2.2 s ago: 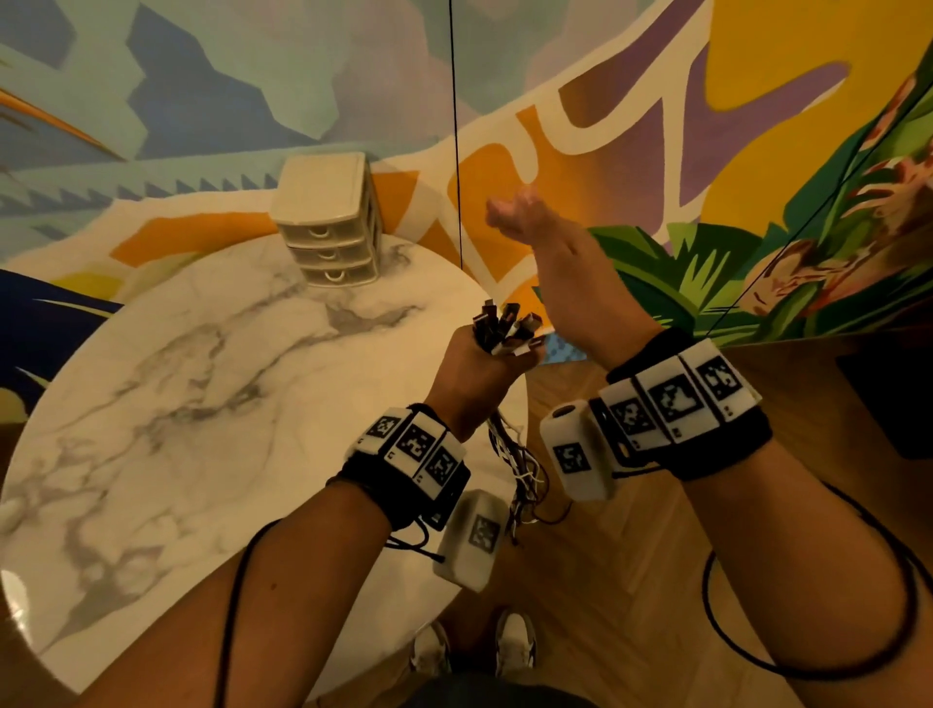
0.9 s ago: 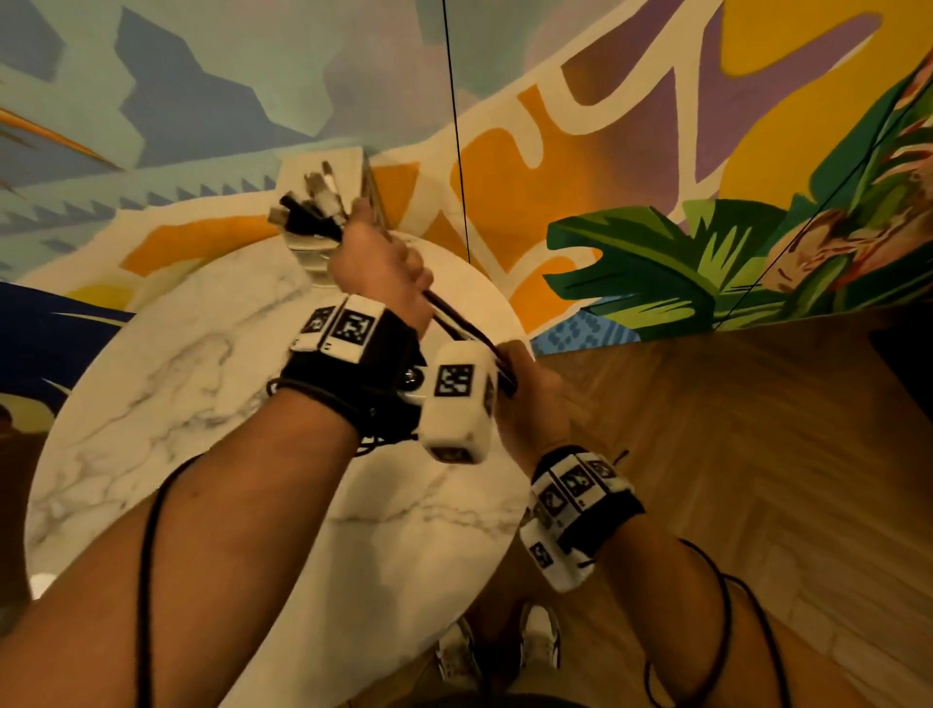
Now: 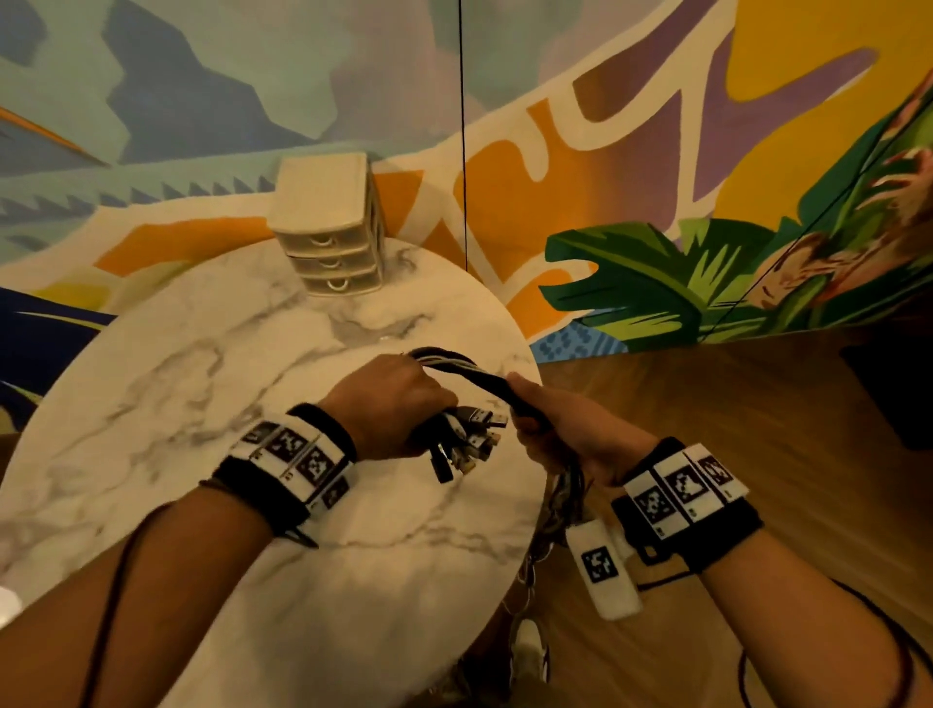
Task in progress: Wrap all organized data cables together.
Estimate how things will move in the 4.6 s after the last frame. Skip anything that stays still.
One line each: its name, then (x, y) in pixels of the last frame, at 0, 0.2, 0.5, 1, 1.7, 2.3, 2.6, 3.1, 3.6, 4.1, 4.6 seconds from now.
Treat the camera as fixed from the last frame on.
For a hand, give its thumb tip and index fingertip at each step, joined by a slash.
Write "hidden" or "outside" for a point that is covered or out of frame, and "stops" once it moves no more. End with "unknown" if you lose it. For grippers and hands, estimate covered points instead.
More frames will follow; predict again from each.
bundle of black and white data cables: (474, 387) (499, 404) (481, 387) (468, 355) (471, 335) (432, 347) (456, 358) (450, 368) (433, 332) (435, 335) (400, 362)
left hand: (426, 431)/(433, 421) (475, 389)/(513, 441) (494, 347)/(501, 366) (480, 312)/(508, 330) (506, 327)/(514, 334) (441, 291)/(433, 339) (473, 321)/(448, 373) (465, 323)/(444, 374) (447, 288)/(433, 339) (447, 286)/(411, 334) (431, 328)/(399, 360)
right hand: (510, 368)/(537, 419) (517, 347)/(548, 402) (485, 342)/(503, 419) (476, 377)/(507, 389) (490, 370)/(525, 383) (479, 404)/(465, 432) (481, 275)/(460, 315) (483, 280)/(452, 308) (429, 418)/(479, 470) (497, 404)/(503, 408) (563, 511)/(581, 512)

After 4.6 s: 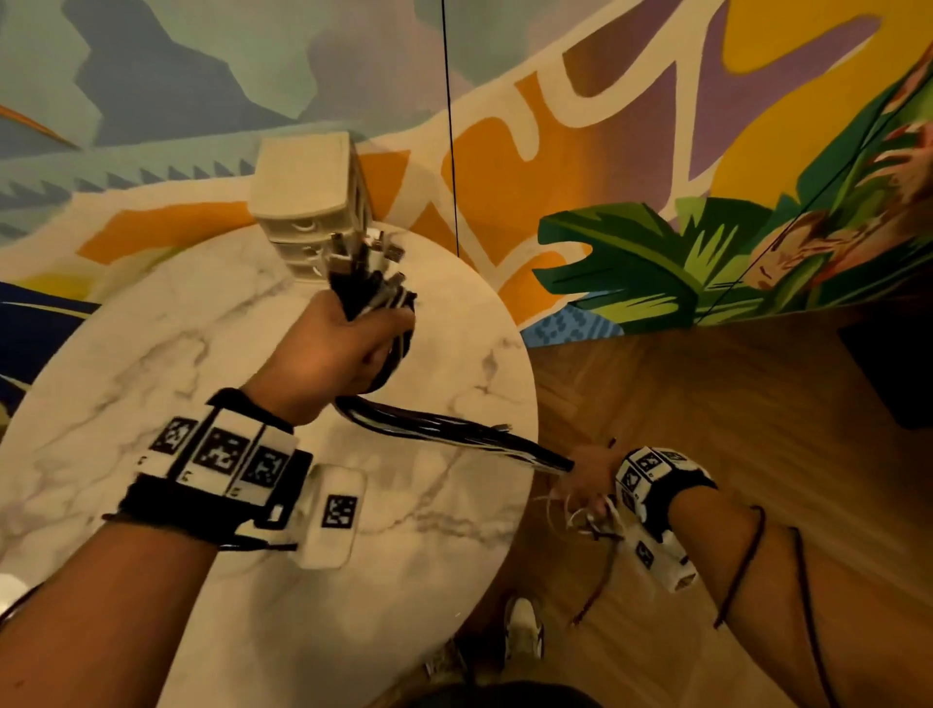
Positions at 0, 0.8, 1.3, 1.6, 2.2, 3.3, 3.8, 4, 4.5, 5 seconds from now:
bundle of black and white data cables: (382, 350) (388, 313) (349, 318) (452, 380) (444, 412) (428, 340) (436, 350) (439, 344) (447, 359) (460, 379)
left hand: (408, 316)/(374, 349) (379, 246)/(372, 289) (320, 264)/(336, 310) (486, 354)/(437, 398) (417, 469)/(412, 472) (471, 306)/(475, 347) (443, 316)/(471, 319) (460, 319)/(462, 331) (458, 343)/(427, 367) (479, 401)/(481, 397)
right hand: (551, 497)/(569, 497) (464, 374)/(478, 320) (447, 397)/(467, 435) (466, 428)/(495, 455) (455, 370)/(489, 412) (426, 414)/(436, 455) (429, 442)/(452, 460) (436, 436)/(442, 453) (507, 435)/(520, 445) (514, 390)/(528, 401)

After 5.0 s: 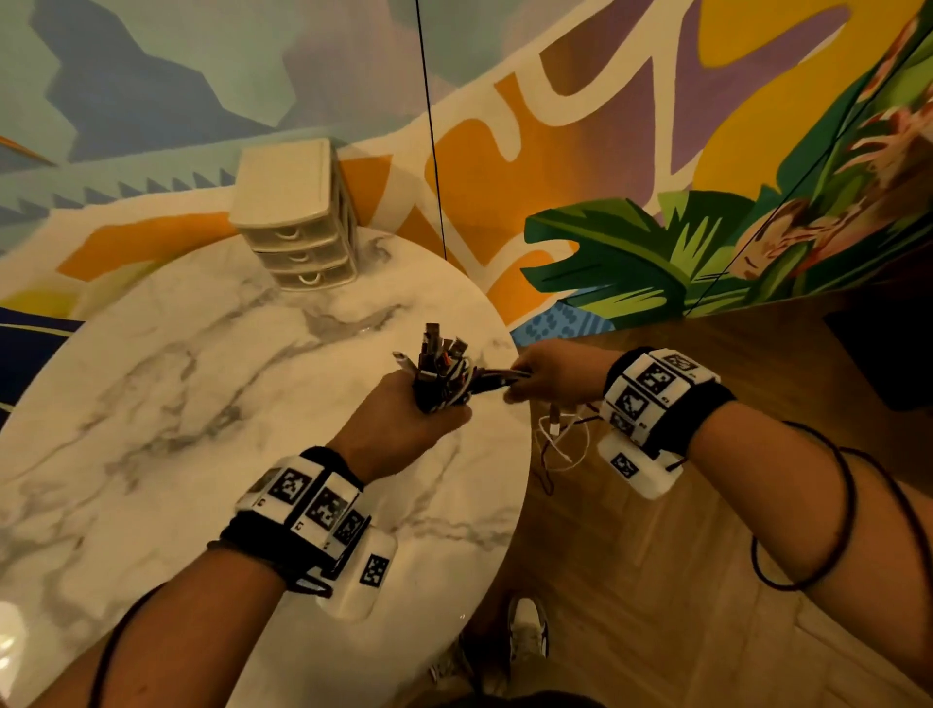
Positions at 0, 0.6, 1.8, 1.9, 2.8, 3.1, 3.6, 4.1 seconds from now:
bundle of black and white data cables: (449, 382) (429, 317) (407, 362) (416, 393) (376, 379) (368, 336) (391, 401) (407, 392)
left hand: (469, 403)/(470, 399) (457, 283)/(467, 286) (418, 392)/(439, 376) (422, 431)/(444, 422) (379, 338)/(418, 345) (385, 321)/(403, 292) (407, 436)/(442, 402) (436, 425)/(433, 419)
right hand: (504, 391)/(518, 401) (459, 313)/(449, 320) (452, 430)/(463, 437) (446, 441)/(465, 438) (384, 348)/(405, 396) (393, 398)/(413, 458) (455, 377)/(488, 392) (420, 331)/(465, 360)

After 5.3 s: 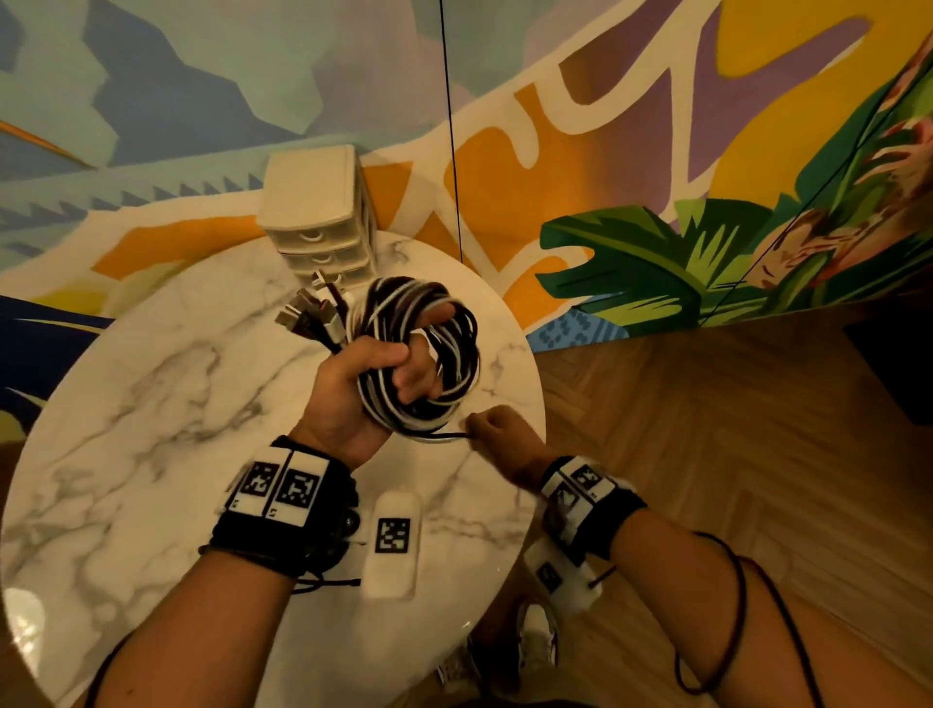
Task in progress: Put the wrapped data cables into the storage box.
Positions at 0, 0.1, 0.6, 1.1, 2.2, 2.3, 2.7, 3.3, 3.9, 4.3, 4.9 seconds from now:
bundle of black and white data cables: (408, 355) (418, 377) (419, 379) (408, 377) (390, 360) (407, 375) (422, 374) (424, 381) (314, 364) (225, 308) (274, 291)
translucent plastic drawer: (337, 277) (337, 277) (337, 277) (337, 277) (337, 277) (337, 277) (337, 277) (337, 277) (337, 277) (332, 274) (337, 300)
left hand: (418, 350)/(455, 337) (438, 394)/(460, 385) (447, 397)/(450, 404) (431, 384)/(440, 337) (412, 356)/(426, 338) (423, 369)/(434, 357) (433, 378)/(437, 374) (422, 379)/(418, 359) (306, 362)/(311, 347) (218, 307)/(218, 293) (268, 286)/(270, 274)
right hand: (463, 417)/(480, 449) (482, 401)/(511, 425) (456, 359)/(459, 389) (423, 362)/(435, 379) (453, 358)/(454, 375) (451, 350)/(440, 353) (462, 334)/(463, 322) (437, 341)/(436, 352) (351, 299)/(338, 323) (326, 306)/(333, 273) (323, 361)/(330, 337)

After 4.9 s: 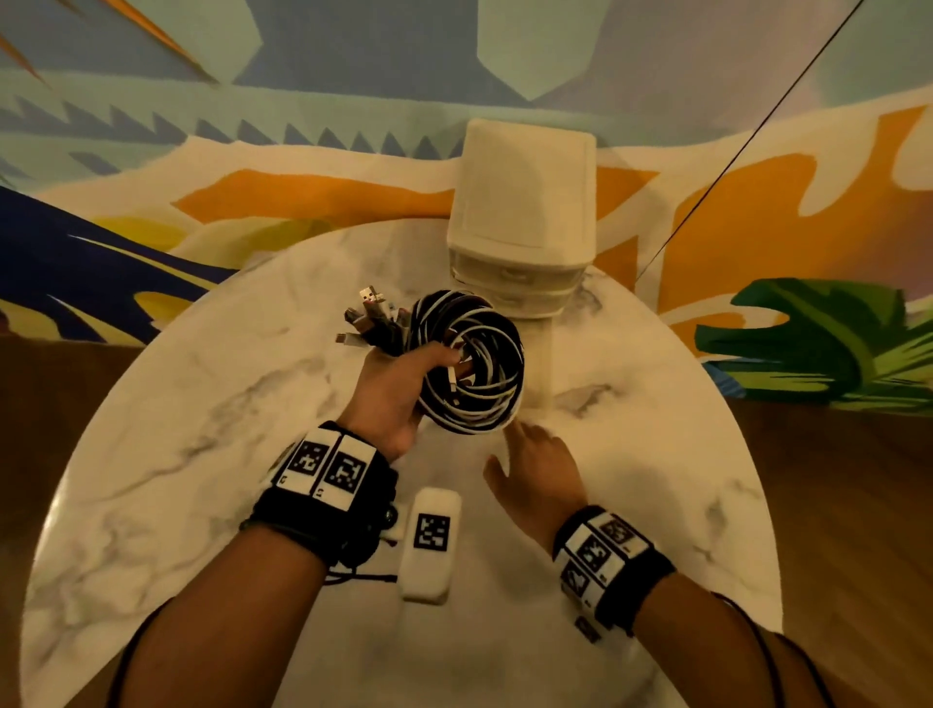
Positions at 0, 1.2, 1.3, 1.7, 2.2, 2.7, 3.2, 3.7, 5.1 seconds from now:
bundle of black and white data cables: (461, 361) (505, 381) (505, 398) (508, 410) (514, 415) (520, 422) (523, 419) (527, 420) (527, 399)
small white plastic drawer unit: (522, 219) (522, 219) (522, 219) (538, 229) (545, 233) (565, 238) (568, 241) (577, 240) (549, 225)
translucent plastic drawer: (522, 368) (508, 396) (508, 396) (508, 410) (516, 420) (522, 427) (526, 425) (529, 426) (534, 408)
left hand: (457, 355)/(456, 329) (497, 410)/(497, 392) unknown
right hand: (488, 456)/(494, 413) (518, 379)/(512, 366) (449, 350)/(430, 320) (453, 343)/(454, 344) (457, 331)/(454, 331) (472, 342)/(473, 336) (489, 353)/(482, 326) (492, 354)/(497, 353) (583, 203)/(592, 206)

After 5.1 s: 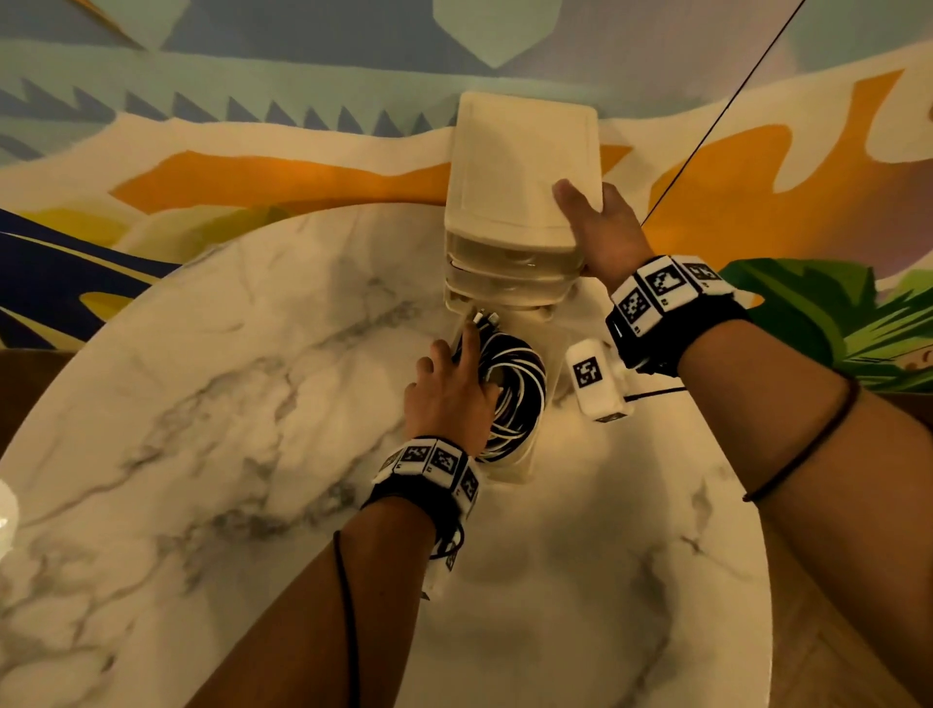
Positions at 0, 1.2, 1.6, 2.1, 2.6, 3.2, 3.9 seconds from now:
bundle of black and white data cables: (503, 391) (498, 363) (505, 360) (513, 356) (517, 345) (523, 343) (520, 337)
translucent plastic drawer: (510, 400) (503, 373) (510, 368) (519, 363) (521, 355) stops
left hand: (494, 378)/(467, 321) (482, 349)/(456, 302) (501, 343)/(472, 298) (518, 362)/(502, 311) (520, 357)/(499, 311) (524, 360)/(495, 310) (517, 348)/(491, 316)
right hand: (555, 178)/(565, 183) (465, 461)/(498, 351) (489, 441)/(513, 337) (506, 428)/(507, 327) (504, 419)/(519, 336) (537, 412)/(532, 358) (525, 401)/(522, 364)

